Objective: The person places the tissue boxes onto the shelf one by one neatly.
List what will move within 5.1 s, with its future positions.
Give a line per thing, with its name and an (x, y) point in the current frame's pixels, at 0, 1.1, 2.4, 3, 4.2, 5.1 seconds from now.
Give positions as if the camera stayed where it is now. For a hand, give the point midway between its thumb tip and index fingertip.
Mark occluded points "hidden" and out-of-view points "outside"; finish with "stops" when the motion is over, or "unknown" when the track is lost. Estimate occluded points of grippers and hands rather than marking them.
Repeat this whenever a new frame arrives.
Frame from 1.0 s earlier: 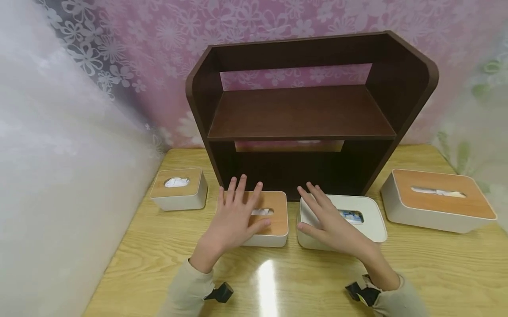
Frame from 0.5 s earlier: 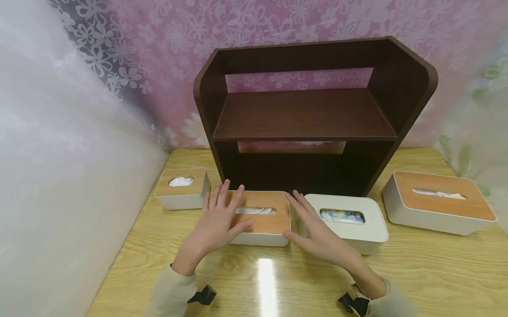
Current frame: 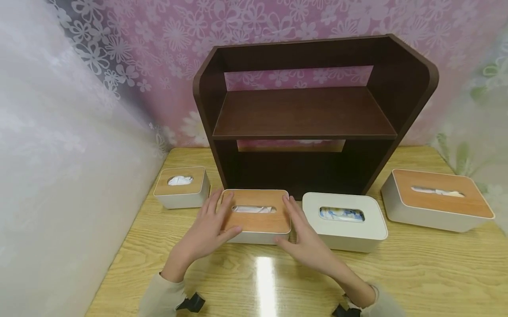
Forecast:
medium white tissue box with orange wooden lid: (255, 215) (254, 215) (256, 201) (258, 196) (258, 193) (259, 186)
left hand: (243, 209) (236, 216) (240, 202) (242, 197) (240, 197) (237, 198)
right hand: (285, 215) (288, 219) (288, 202) (290, 197) (291, 210) (292, 201)

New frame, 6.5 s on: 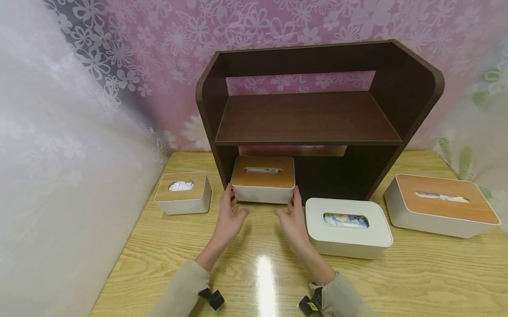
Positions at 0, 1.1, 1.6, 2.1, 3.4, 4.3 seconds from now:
left hand: (244, 194) (246, 190) (249, 192) (259, 192) (296, 217) (314, 234)
right hand: (293, 194) (291, 189) (290, 188) (296, 194) (363, 204) (378, 218)

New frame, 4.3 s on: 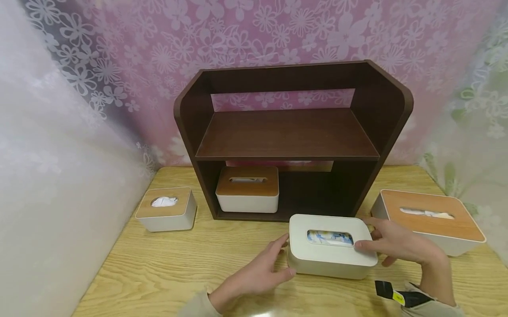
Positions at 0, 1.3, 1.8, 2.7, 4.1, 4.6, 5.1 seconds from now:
cream tissue box with blue patterned pack: (331, 245) (316, 221) (318, 218) (318, 218) (317, 212) stops
left hand: (297, 249) (289, 234) (290, 230) (288, 230) (289, 221) stops
right hand: (361, 231) (350, 214) (353, 217) (350, 219) (350, 217) (352, 218) (354, 219)

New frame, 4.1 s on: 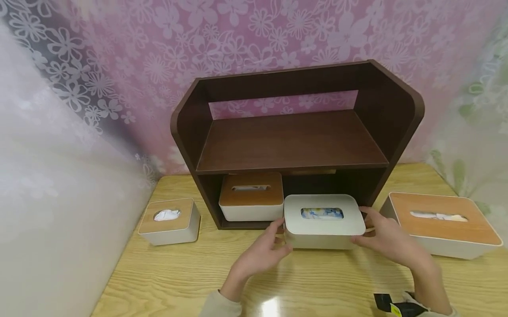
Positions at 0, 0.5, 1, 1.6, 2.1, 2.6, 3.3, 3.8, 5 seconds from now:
cream tissue box with blue patterned pack: (323, 220) (323, 221) (323, 216) (323, 211) (322, 209) (323, 208) (322, 200) (319, 195) (317, 195)
left hand: (294, 231) (294, 231) (298, 232) (298, 228) (300, 228) (302, 228) (303, 223) (303, 222) (281, 231)
right hand: (358, 223) (359, 224) (362, 226) (359, 219) (360, 217) (358, 217) (353, 212) (347, 214) (323, 222)

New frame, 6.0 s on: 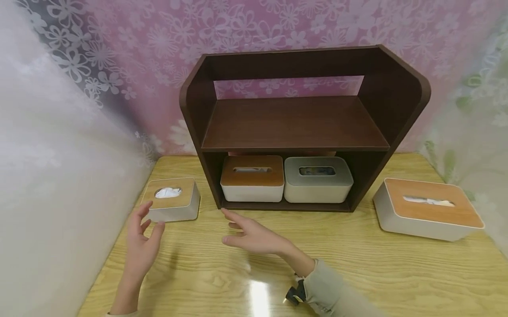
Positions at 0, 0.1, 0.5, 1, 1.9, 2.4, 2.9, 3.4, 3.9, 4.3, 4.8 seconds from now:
small white tissue box with bamboo lid: (171, 200) (171, 200) (171, 200) (170, 201) (171, 201) (171, 202) (169, 200) (166, 195) (167, 190) (174, 182) (196, 172)
left hand: (164, 213) (156, 210) (147, 200) (153, 204) (157, 206) (157, 207) (154, 208) (149, 207) (147, 209) (152, 205) (171, 197)
right hand: (227, 221) (221, 220) (206, 214) (201, 211) (196, 214) (197, 212) (197, 210) (200, 207) (208, 203) (218, 200) (239, 197)

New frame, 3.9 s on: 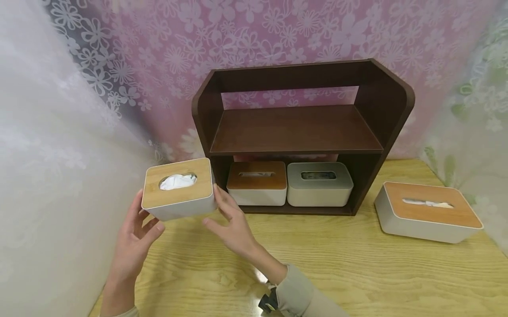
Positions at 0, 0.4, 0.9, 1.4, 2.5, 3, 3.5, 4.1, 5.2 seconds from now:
small white tissue box with bamboo lid: (179, 188) (186, 180) (206, 170) (229, 158) (237, 142) (237, 138) (243, 134) (244, 131) (252, 123)
left hand: (160, 206) (166, 200) (183, 192) (204, 177) (216, 166) (216, 160) (223, 158) (225, 154) (237, 152)
right hand: (215, 201) (224, 197) (244, 193) (265, 183) (272, 160) (273, 154) (276, 146) (279, 147) (282, 142)

